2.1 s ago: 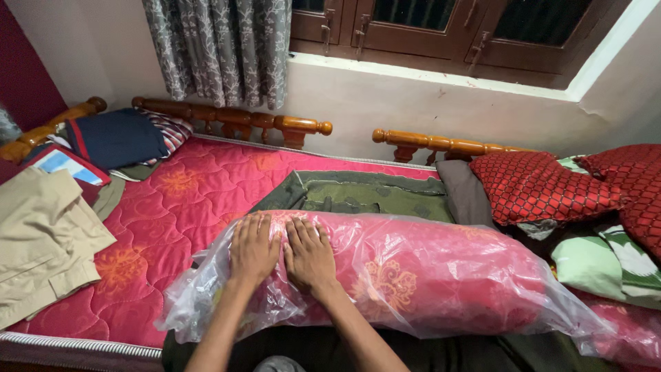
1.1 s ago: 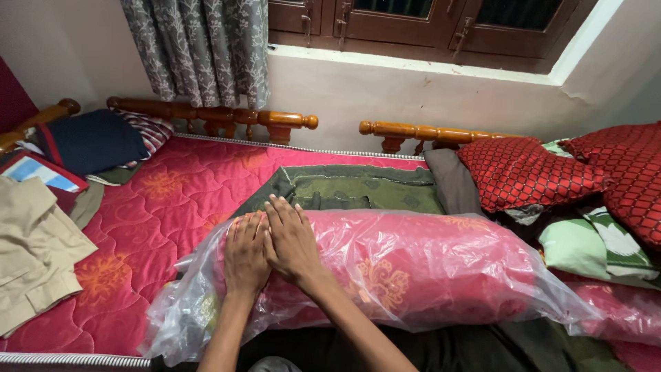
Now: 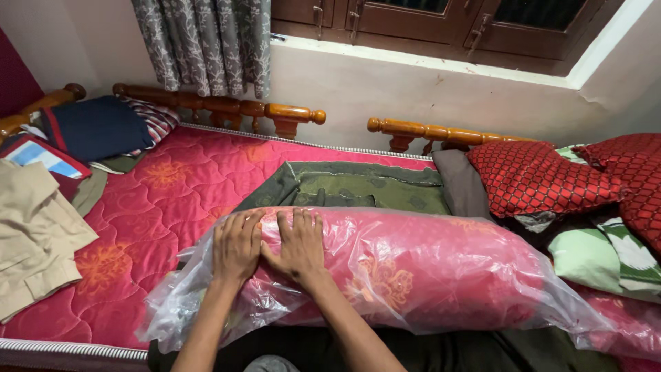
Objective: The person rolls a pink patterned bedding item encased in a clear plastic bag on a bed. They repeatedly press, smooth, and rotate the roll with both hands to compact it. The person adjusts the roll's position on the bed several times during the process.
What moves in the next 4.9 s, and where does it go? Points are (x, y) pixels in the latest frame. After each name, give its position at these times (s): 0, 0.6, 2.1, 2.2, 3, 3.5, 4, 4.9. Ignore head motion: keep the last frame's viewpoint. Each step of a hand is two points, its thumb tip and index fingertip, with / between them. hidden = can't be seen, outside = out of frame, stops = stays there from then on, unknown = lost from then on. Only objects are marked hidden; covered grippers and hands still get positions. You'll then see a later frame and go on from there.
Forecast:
left hand: (258, 225)/(261, 210) (261, 224)/(262, 210) (292, 228)/(284, 204) (293, 221)/(288, 202) (302, 232)/(297, 209) (328, 217)/(324, 200) (341, 244)/(336, 220) (348, 232)/(340, 209)
right hand: (263, 243)/(283, 211) (262, 242)/(284, 208) (282, 245)/(287, 222) (285, 242)/(289, 216) (310, 242)/(315, 219) (313, 239)/(318, 218) (361, 220)/(353, 203) (350, 243)/(353, 225)

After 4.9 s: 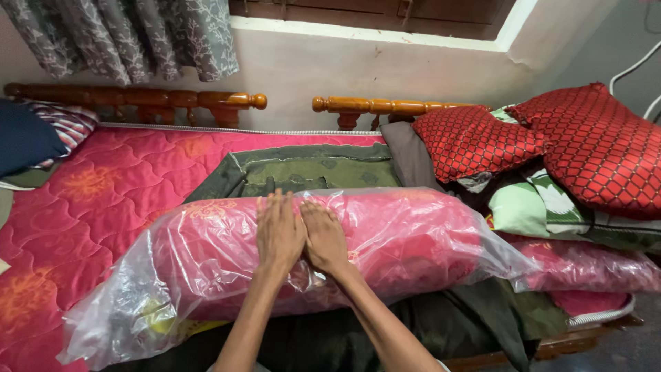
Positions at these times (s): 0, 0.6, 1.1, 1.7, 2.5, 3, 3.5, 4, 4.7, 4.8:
pink patterned bolster in clear plastic bag: (322, 252) (322, 255) (321, 252) (316, 253) (315, 255) (317, 252) (316, 252) (311, 259) stops
left hand: (299, 214)/(288, 192) (323, 229)/(314, 206) (326, 226)/(317, 202) (331, 216)/(320, 195) (356, 233)/(349, 205) (348, 233)/(341, 207) (380, 217)/(369, 191) (379, 238)/(372, 213) (382, 246)/(374, 219) (390, 238)/(376, 213)
right hand: (303, 226)/(304, 207) (361, 197)/(336, 189) (328, 214)/(330, 186) (330, 224)/(333, 203) (392, 189)/(382, 178) (372, 228)/(377, 204) (375, 229)/(376, 206) (390, 232)/(387, 211) (395, 224)/(398, 204) (395, 226)/(397, 205)

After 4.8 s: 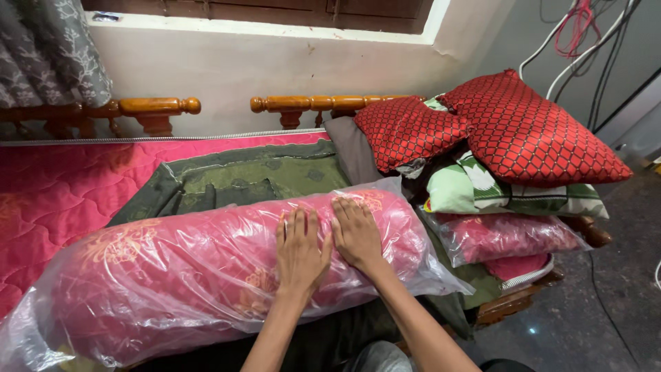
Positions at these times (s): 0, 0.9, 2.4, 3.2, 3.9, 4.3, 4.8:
pink patterned bolster in clear plastic bag: (246, 272) (245, 274) (240, 270) (254, 264) (263, 272) (258, 269) (270, 272)
left hand: (328, 235)/(313, 212) (336, 239)/(326, 211) (359, 225)/(351, 202) (231, 209)/(211, 196) (228, 238)/(208, 217) (210, 214)/(188, 197) (142, 231)/(136, 233)
right hand: (334, 223)/(335, 202) (371, 206)/(373, 184) (376, 206)/(382, 185) (372, 209)/(375, 194) (263, 211)/(270, 186) (260, 227)/(265, 207) (264, 219)/(269, 197)

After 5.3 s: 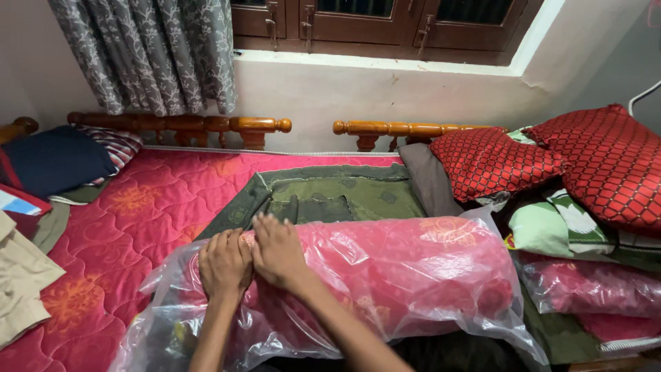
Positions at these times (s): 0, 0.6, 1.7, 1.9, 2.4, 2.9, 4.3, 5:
pink patterned bolster in clear plastic bag: (349, 283) (349, 287) (350, 280) (352, 284) (352, 281) (347, 283) (340, 288) (335, 289)
left hand: (243, 238)/(239, 230) (209, 220)/(208, 227) (226, 230)/(213, 217) (236, 210)/(228, 196) (246, 242)/(240, 226) (256, 245)/(241, 221) (285, 240)/(272, 227) (295, 231)/(292, 228)
right hand: (253, 243)/(257, 218) (254, 254)/(259, 236) (245, 257)/(251, 235) (247, 257)/(252, 237) (266, 233)/(260, 219) (274, 248)/(275, 229) (300, 245)/(303, 230) (303, 246)/(305, 227)

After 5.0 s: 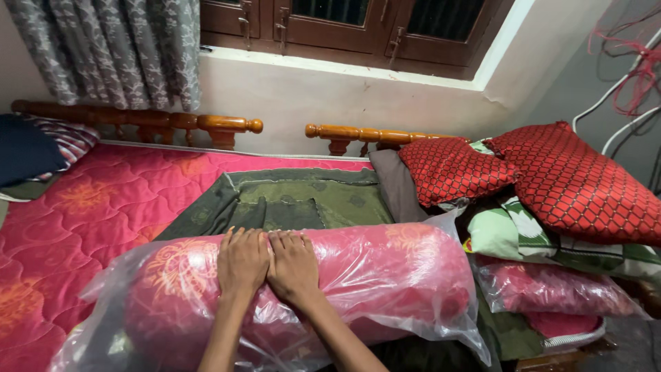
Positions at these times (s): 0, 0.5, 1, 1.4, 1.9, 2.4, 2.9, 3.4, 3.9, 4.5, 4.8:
left hand: (263, 236)/(260, 233) (269, 240)/(262, 232) (271, 241)/(263, 237) (286, 237)/(283, 239) (289, 242)/(284, 239) (289, 242)/(283, 243) (315, 226)/(315, 229) (317, 240)/(314, 237) (320, 238)/(317, 237) (326, 229)/(324, 227) (337, 238)/(331, 241)
right hand: (270, 251)/(274, 232) (292, 203)/(297, 185) (295, 246)/(299, 231) (294, 250)/(298, 235) (319, 219)/(315, 201) (305, 248)/(306, 238) (308, 254)/(311, 245) (329, 215)/(328, 192) (326, 242)/(325, 233) (329, 249)/(328, 233) (344, 228)/(341, 213)

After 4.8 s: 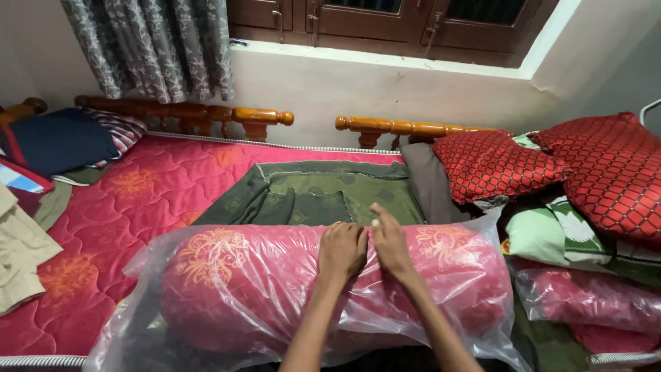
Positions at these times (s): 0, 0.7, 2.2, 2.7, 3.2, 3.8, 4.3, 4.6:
pink patterned bolster in clear plastic bag: (337, 290) (339, 288) (333, 293) (325, 290) (323, 295) (322, 300) (324, 302) (317, 304)
left hand: (366, 231)/(360, 233) (368, 233)/(359, 234) (387, 239)/(377, 231) (406, 240)/(399, 238) (411, 248)/(402, 236) (446, 232)/(432, 222) (441, 257)/(428, 237) (428, 254)/(420, 237)
right hand: (374, 221)/(371, 205) (377, 238)/(376, 227) (405, 242)/(406, 231) (411, 245)/(412, 232) (444, 242)/(442, 229) (448, 247)/(444, 237) (488, 223)/(497, 209) (468, 246)/(494, 243)

